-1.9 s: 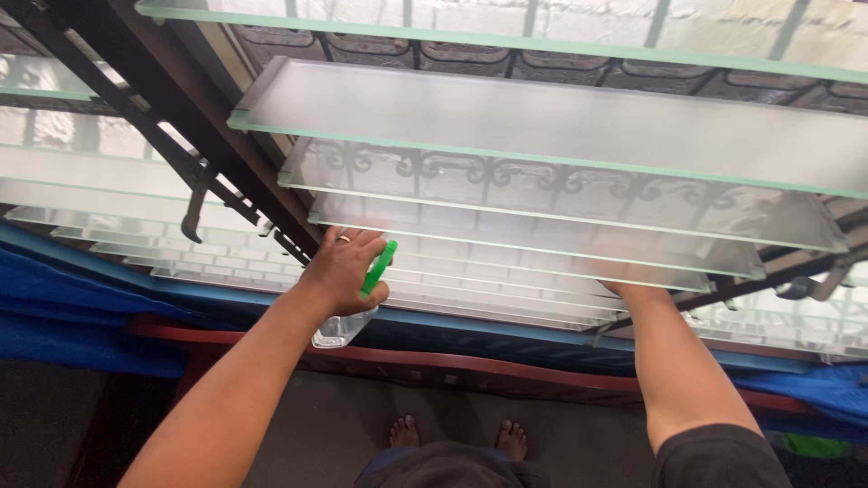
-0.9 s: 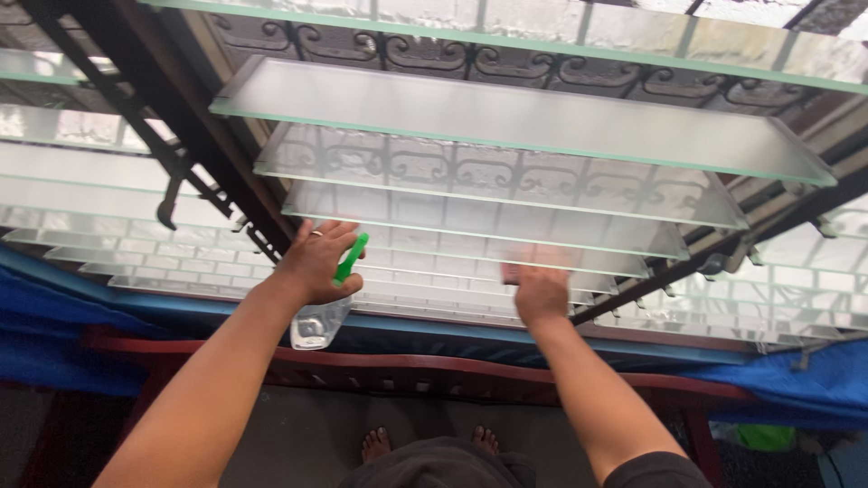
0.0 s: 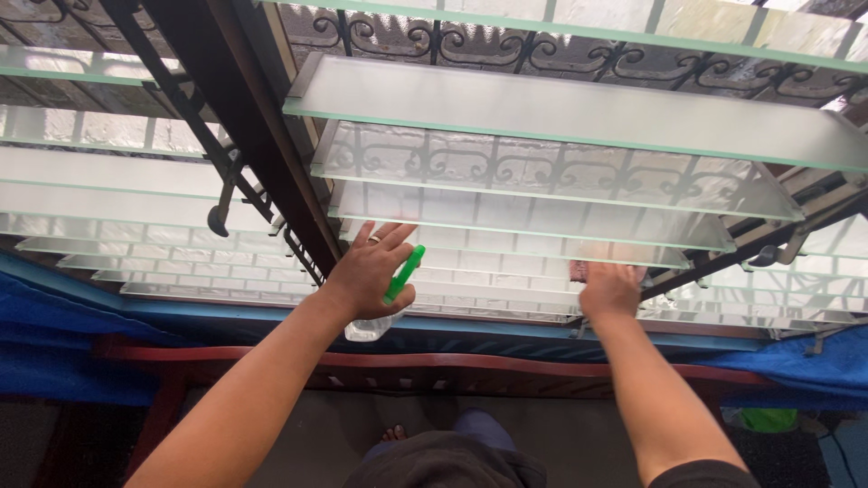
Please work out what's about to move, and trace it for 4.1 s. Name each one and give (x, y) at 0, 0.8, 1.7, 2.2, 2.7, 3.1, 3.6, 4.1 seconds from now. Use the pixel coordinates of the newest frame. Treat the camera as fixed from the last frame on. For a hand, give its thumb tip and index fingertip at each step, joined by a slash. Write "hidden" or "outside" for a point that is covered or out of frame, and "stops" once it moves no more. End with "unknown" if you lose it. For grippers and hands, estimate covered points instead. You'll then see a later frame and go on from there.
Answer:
clear spray bottle with green trigger: (378, 309) (444, 305) (449, 313) (444, 310) (442, 307) (400, 312) stops
small pink cleaning cloth: (582, 271) (566, 273) (561, 283) (552, 280) (530, 270) (555, 267) (546, 276) (547, 273)
left hand: (406, 290)/(408, 257) (468, 290)/(469, 256) (467, 291)/(469, 269) (468, 287)/(469, 263) (466, 290)/(467, 263) (423, 286)/(425, 262) stops
right hand: (596, 278)/(591, 251) (582, 286)/(574, 264) (576, 289)/(569, 268) (568, 288)/(555, 266) (548, 274)/(538, 269) (574, 276)/(569, 261) (565, 285)/(554, 270) (566, 282)/(551, 268)

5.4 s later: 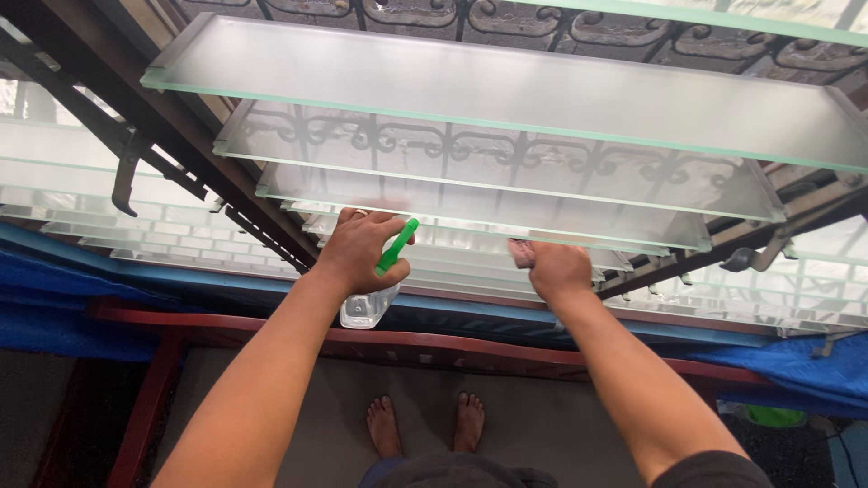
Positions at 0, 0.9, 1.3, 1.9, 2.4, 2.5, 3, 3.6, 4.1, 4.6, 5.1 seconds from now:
clear spray bottle with green trigger: (373, 289) (377, 284) (376, 283) (352, 281) (318, 285) (312, 286) (310, 283) (319, 285) (319, 290) stops
small pink cleaning cloth: (523, 252) (515, 246) (420, 236) (524, 245) hidden hidden hidden (532, 242) (557, 258) (487, 257) (472, 246)
left hand: (400, 266)/(407, 241) (404, 258)/(411, 236) (402, 255)/(411, 231) (369, 258)/(374, 231) (340, 261)/(341, 223) (341, 260)/(339, 227) (337, 257)/(341, 226) (343, 254)/(337, 229) (340, 260)/(335, 236) stops
right hand: (539, 261)/(529, 244) (532, 254)/(513, 236) (432, 235)/(426, 226) (541, 253)/(524, 236) (355, 213)/(357, 203) (331, 218)/(335, 204) (357, 221)/(351, 202) (549, 249)/(541, 243) (578, 263)/(570, 255) (507, 264)/(492, 237) (489, 253)/(481, 241)

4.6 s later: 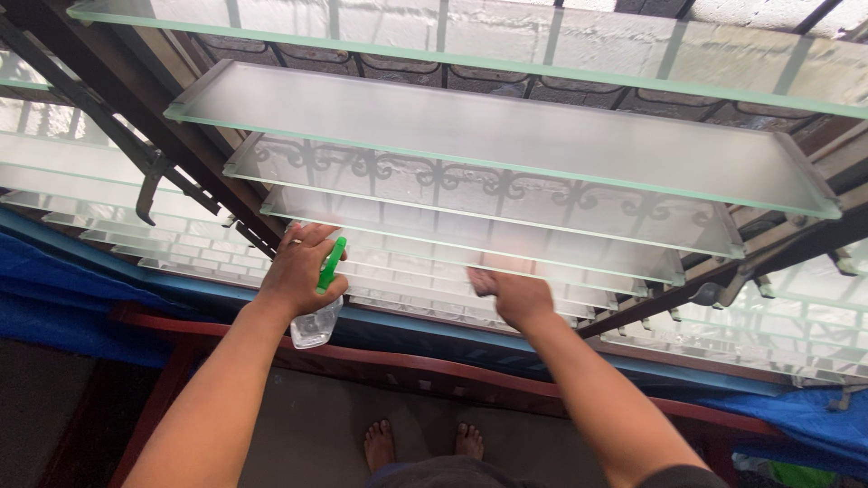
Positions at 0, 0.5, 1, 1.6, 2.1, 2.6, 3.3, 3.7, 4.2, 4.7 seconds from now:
clear spray bottle with green trigger: (319, 306) (317, 303) (313, 309) (319, 306) (318, 307) (318, 308) (336, 308) (369, 302) stops
small pink cleaning cloth: (483, 281) (470, 270) (513, 277) (505, 277) (543, 280) (530, 284) (540, 284) (543, 287) (546, 294) (552, 284)
left hand: (342, 279)/(338, 258) (342, 275)/(339, 254) (340, 275)/(339, 255) (345, 272)/(344, 254) (344, 272)/(342, 253) (345, 274)/(344, 255) (362, 278)/(358, 254) (393, 282)/(392, 257) stops
right hand: (501, 288)/(489, 261) (485, 277)/(479, 266) (524, 285)/(525, 269) (514, 281)/(515, 278) (551, 290)/(552, 277) (547, 296)/(535, 273) (554, 292)/(552, 271) (562, 298)/(548, 268) (564, 305)/(555, 276) (566, 296)/(555, 276)

